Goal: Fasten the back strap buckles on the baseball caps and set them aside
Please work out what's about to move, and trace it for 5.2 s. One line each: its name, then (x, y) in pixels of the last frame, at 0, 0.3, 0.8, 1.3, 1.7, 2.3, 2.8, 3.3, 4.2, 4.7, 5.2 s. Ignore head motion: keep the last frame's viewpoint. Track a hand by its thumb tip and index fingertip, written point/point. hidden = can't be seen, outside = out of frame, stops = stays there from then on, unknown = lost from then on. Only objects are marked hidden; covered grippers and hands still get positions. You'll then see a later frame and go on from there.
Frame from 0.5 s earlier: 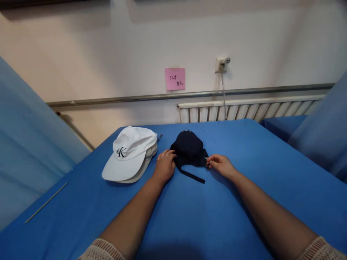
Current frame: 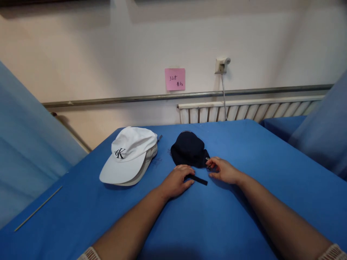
dark navy baseball cap: (189, 149) (187, 149) (184, 151) stops
left hand: (193, 183)/(197, 177) (195, 184)/(199, 176) (195, 176)/(196, 176) (194, 173)/(197, 165) (194, 171)/(193, 169) (194, 170)/(192, 167) (195, 172)/(194, 170) (195, 171)/(194, 170) (194, 171)/(193, 171) (194, 171)/(192, 172) (196, 174)/(195, 174)
right hand: (211, 174)/(206, 166) (207, 168)/(209, 169) (205, 166)/(205, 167) (201, 168)/(202, 165) (199, 172)/(198, 168) (199, 176)/(195, 171) (198, 178)/(199, 173) (199, 178)/(197, 175) (202, 172)/(200, 168) (201, 174)/(200, 170) (201, 175)/(199, 171)

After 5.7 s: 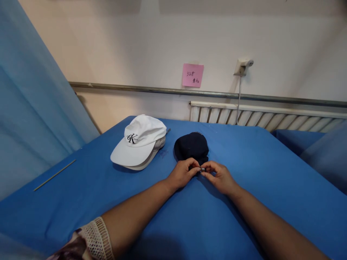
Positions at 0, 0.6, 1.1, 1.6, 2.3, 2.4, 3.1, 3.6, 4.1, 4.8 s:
left hand: (201, 169)/(200, 170) (203, 173)/(201, 170) (199, 168)/(198, 166) (201, 168)/(199, 165) (202, 171)/(202, 165) (201, 170)/(201, 162) (194, 164)/(194, 160) (183, 156)/(185, 159) (191, 160)/(192, 161) (201, 167)/(200, 159)
right hand: (203, 173)/(201, 169) (204, 167)/(204, 167) (212, 159)/(214, 159) (207, 165)/(208, 163) (205, 163)/(205, 164) (207, 163)/(207, 164) (211, 160)/(209, 162) (209, 160)/(208, 162) (207, 163)/(205, 162) (205, 162)/(205, 162)

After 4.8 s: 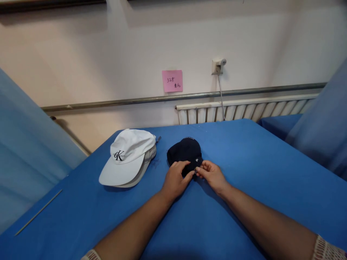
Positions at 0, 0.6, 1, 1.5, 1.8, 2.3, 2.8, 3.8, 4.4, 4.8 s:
left hand: (193, 173)/(192, 164) (194, 171)/(191, 165) (195, 169)/(191, 165) (196, 171)/(191, 166) (196, 171)/(192, 167) (197, 171)/(193, 168) (196, 170)/(194, 170) (196, 176)/(197, 171) (193, 171)/(188, 170) (189, 167)/(189, 161)
right hand: (195, 167)/(197, 166) (193, 171)/(197, 170) (198, 165)/(201, 163) (197, 164)/(201, 163) (197, 164)/(199, 164) (197, 163)/(201, 165) (198, 163)/(202, 166) (200, 163)/(200, 168) (198, 163)/(202, 162) (201, 163)/(205, 166)

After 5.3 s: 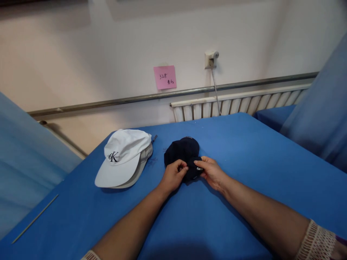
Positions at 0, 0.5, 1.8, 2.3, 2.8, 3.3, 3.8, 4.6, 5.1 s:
left hand: (188, 168)/(187, 169) (184, 164)/(183, 166) (175, 158)/(175, 160) (175, 158)/(175, 159) (181, 164)/(184, 159) (187, 167)/(186, 163) (186, 166)/(188, 161) (189, 166)/(189, 168) (189, 167)/(189, 173)
right hand: (195, 162)/(199, 164) (197, 162)/(199, 162) (189, 170)/(194, 167) (191, 166)/(194, 167) (192, 163)/(195, 164) (190, 168)/(194, 163) (191, 166)/(194, 164) (192, 166)/(197, 165) (194, 168)/(197, 166)

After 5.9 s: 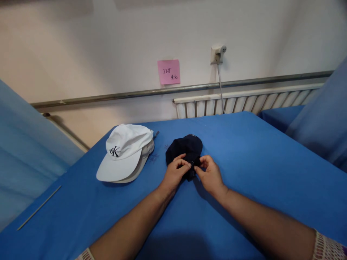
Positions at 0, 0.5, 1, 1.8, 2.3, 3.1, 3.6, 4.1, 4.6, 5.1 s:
dark navy baseball cap: (184, 151) (184, 151) (183, 151) (184, 151) (183, 151) (182, 151) (183, 155) (188, 155) (189, 154) (192, 160)
right hand: (196, 167)/(198, 163) (196, 166)/(198, 163) (195, 169)/(196, 165) (196, 167)/(197, 160) (195, 168)/(197, 161) (195, 167)/(198, 162) (195, 170)/(194, 166) (201, 156)/(199, 155) (210, 150)/(203, 150) (205, 156)/(203, 150)

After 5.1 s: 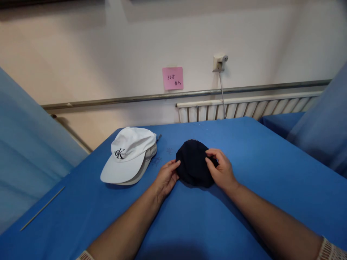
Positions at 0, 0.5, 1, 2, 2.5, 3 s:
left hand: (182, 162)/(182, 161) (188, 167)/(191, 163) (189, 166)/(191, 162) (178, 160)/(179, 159) (193, 167)/(192, 155) (192, 144)/(195, 140)
right hand: (208, 160)/(206, 153) (200, 170)/(196, 167) (198, 169)/(196, 166) (216, 151)/(215, 150) (217, 151)/(216, 151) (216, 146)/(215, 150)

